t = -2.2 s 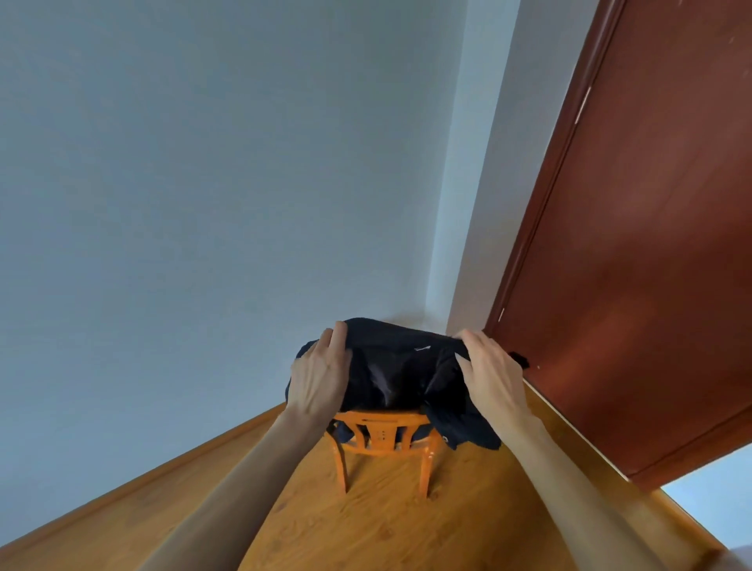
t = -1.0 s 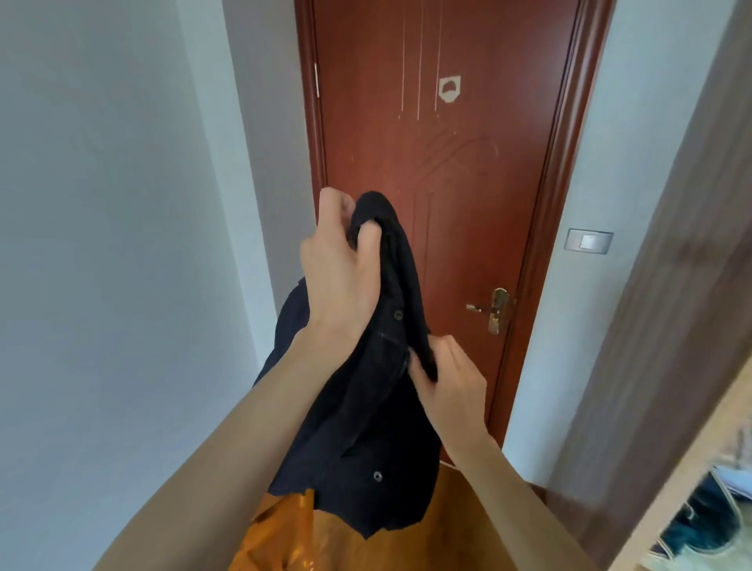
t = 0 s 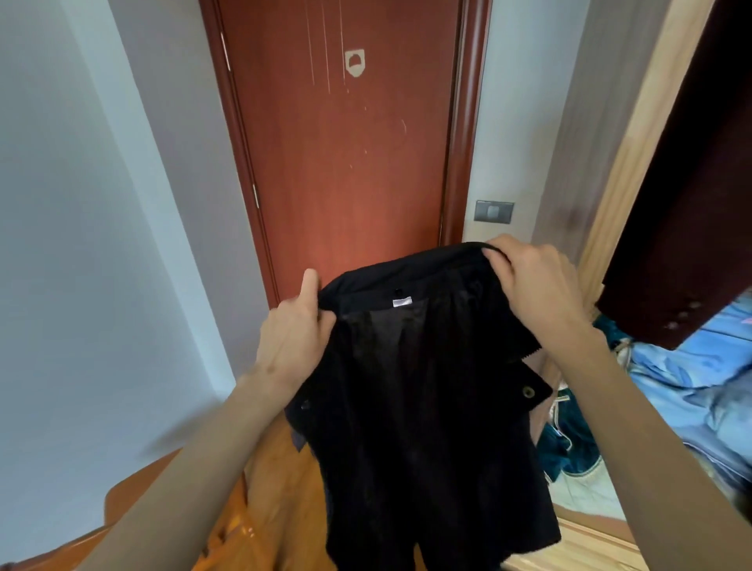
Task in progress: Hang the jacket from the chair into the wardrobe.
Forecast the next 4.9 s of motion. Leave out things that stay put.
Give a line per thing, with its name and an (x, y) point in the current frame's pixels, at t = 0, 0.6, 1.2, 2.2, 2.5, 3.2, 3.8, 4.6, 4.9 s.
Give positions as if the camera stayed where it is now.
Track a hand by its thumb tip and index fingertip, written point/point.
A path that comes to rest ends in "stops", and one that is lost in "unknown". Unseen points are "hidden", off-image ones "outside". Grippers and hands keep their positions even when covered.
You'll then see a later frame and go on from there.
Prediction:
dark navy jacket: (423, 412) (399, 432) (486, 462) outside outside outside outside outside outside
left hand: (319, 309)/(315, 302) (347, 298)/(333, 319) (456, 305)/(443, 322) outside outside outside outside outside outside
right hand: (489, 250)/(489, 248) (517, 277)/(523, 286) (680, 288)/(674, 297) outside outside outside outside outside outside

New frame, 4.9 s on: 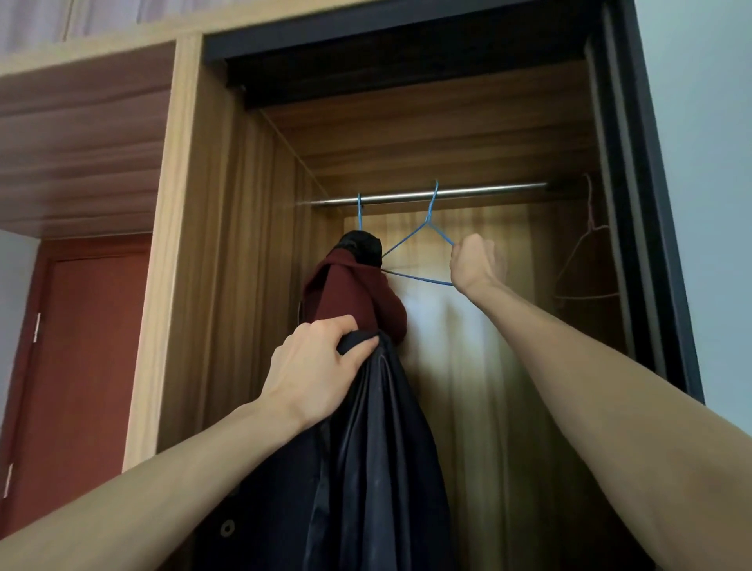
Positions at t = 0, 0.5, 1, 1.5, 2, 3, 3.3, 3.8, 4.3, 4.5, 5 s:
dark navy jacket: (347, 471) (338, 498) outside outside outside hidden hidden hidden hidden hidden hidden
blue wire hanger: (428, 247) (444, 239) (447, 383) outside outside outside outside outside outside outside outside
left hand: (373, 333)/(350, 356) (365, 348)/(341, 374) (329, 397)/(296, 438) (259, 497)/(205, 555) outside outside outside outside outside outside outside
right hand: (469, 253)/(464, 263) (472, 254)/(462, 263) (430, 416)/(433, 430) outside outside outside outside outside outside outside outside

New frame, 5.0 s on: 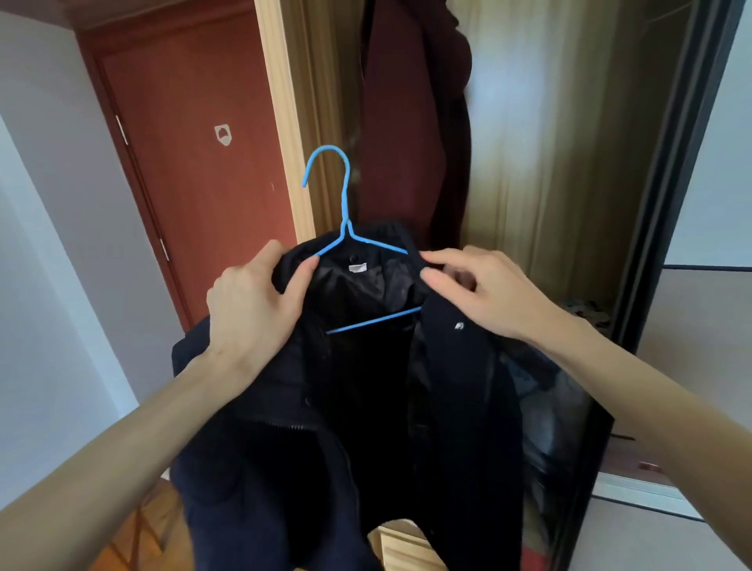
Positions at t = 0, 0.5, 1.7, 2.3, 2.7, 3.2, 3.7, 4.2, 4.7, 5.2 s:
dark navy jacket: (358, 406) (379, 411) (415, 417) (416, 422) (438, 408) (509, 352) (602, 293) (651, 258) (604, 156) (588, 112)
blue wire hanger: (356, 271) (361, 275) (413, 295) (418, 297) (456, 269) (540, 191) (630, 101) (590, 38) outside outside
left hand: (311, 258)/(282, 281) (326, 264)/(302, 273) (384, 290)/(393, 274) (389, 280)/(377, 293) (384, 268)/(358, 294) (473, 192)/(425, 221) (548, 121)/(520, 157) (573, 83)/(549, 39) outside outside
right hand: (431, 271)/(419, 263) (418, 278)/(441, 281) (449, 282)/(449, 279) (488, 315)/(488, 298) (530, 279)/(532, 281) (626, 196)/(630, 206) outside (661, 30)/(693, 32) outside outside

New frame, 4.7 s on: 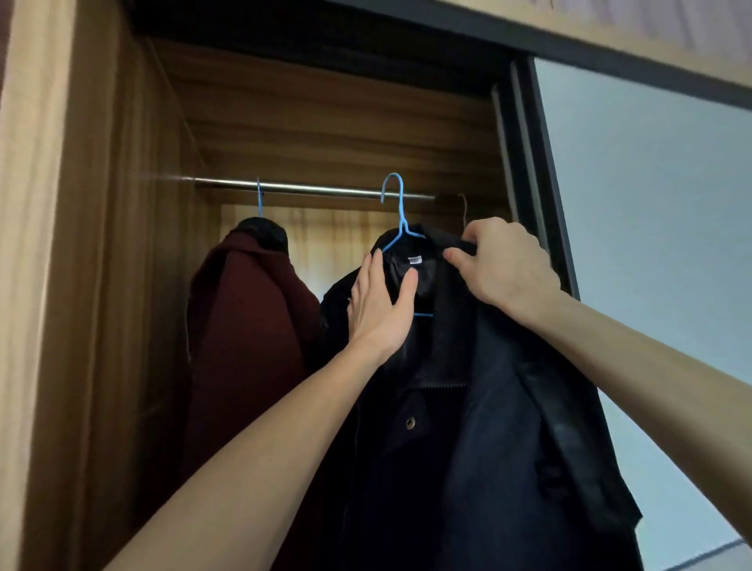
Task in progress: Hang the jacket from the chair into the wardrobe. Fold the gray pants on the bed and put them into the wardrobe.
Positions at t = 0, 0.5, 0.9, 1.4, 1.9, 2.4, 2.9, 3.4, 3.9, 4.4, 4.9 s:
dark navy jacket: (470, 412) (431, 363) (414, 350) (396, 357) (392, 371) (406, 419) (406, 419) (406, 419) hidden hidden hidden
blue wire hanger: (405, 245) (382, 218) (366, 213) (352, 232) (348, 235) (348, 235) (348, 235) hidden hidden hidden hidden
left hand: (411, 270)/(379, 247) (385, 252)/(362, 237) (388, 242)/(370, 228) (360, 255)/(354, 243) (357, 279)/(348, 265) (359, 355)/(354, 330) outside outside unknown
right hand: (447, 246)/(460, 245) (413, 218)/(426, 210) (393, 217)/(404, 209) (377, 246)/(389, 241) (366, 258)/(383, 247) (402, 352)/(419, 316) outside unknown

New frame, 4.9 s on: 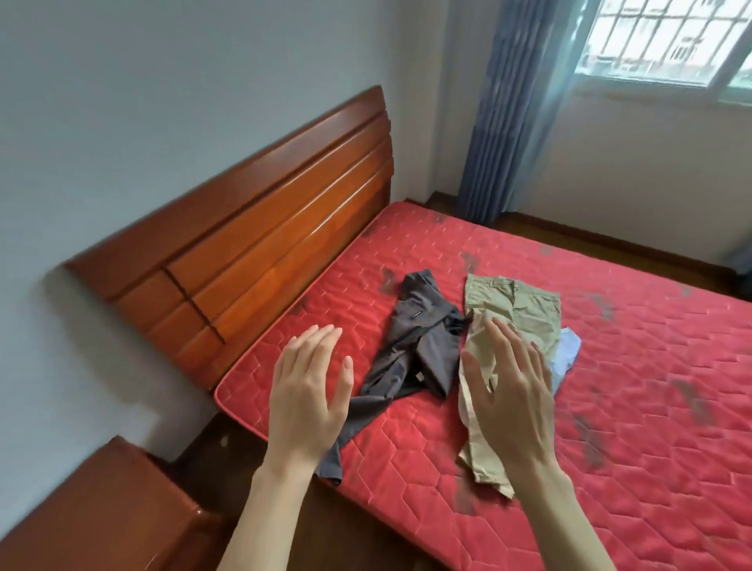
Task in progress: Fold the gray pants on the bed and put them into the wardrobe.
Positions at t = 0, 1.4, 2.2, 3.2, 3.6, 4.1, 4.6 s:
gray pants: (405, 347) (405, 347) (405, 347) (400, 337) (407, 306) (433, 255) (492, 196)
left hand: (346, 358)/(338, 331) (421, 282)/(421, 279) (429, 293)/(426, 293) (358, 294)/(355, 292) (370, 266)/(367, 267) (392, 204)/(388, 203) (456, 104)/(453, 113)
right hand: (469, 354)/(489, 322) (453, 297)/(464, 291) (430, 296)/(428, 299) (403, 279)/(407, 282) (437, 251)/(440, 255) (508, 210)/(507, 217) (600, 117)/(600, 133)

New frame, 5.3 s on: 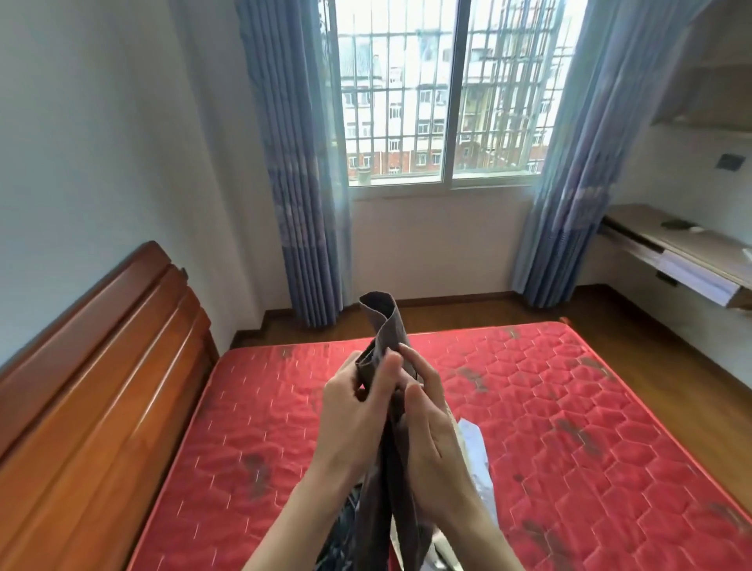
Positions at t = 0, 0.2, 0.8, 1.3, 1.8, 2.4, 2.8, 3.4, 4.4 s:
gray pants: (385, 436) (401, 444) (541, 446) (739, 399) outside (627, 305) (629, 259) (585, 480) (595, 560)
left hand: (399, 349)/(406, 372) (394, 358)/(409, 366) (572, 322)/(576, 313) outside outside (643, 187)/(641, 189) (648, 204)/(641, 205) outside outside
right hand: (408, 382)/(381, 352) (437, 385)/(428, 355) (647, 329)/(639, 312) outside outside (714, 174)/(704, 178) (728, 201)/(718, 199) outside outside

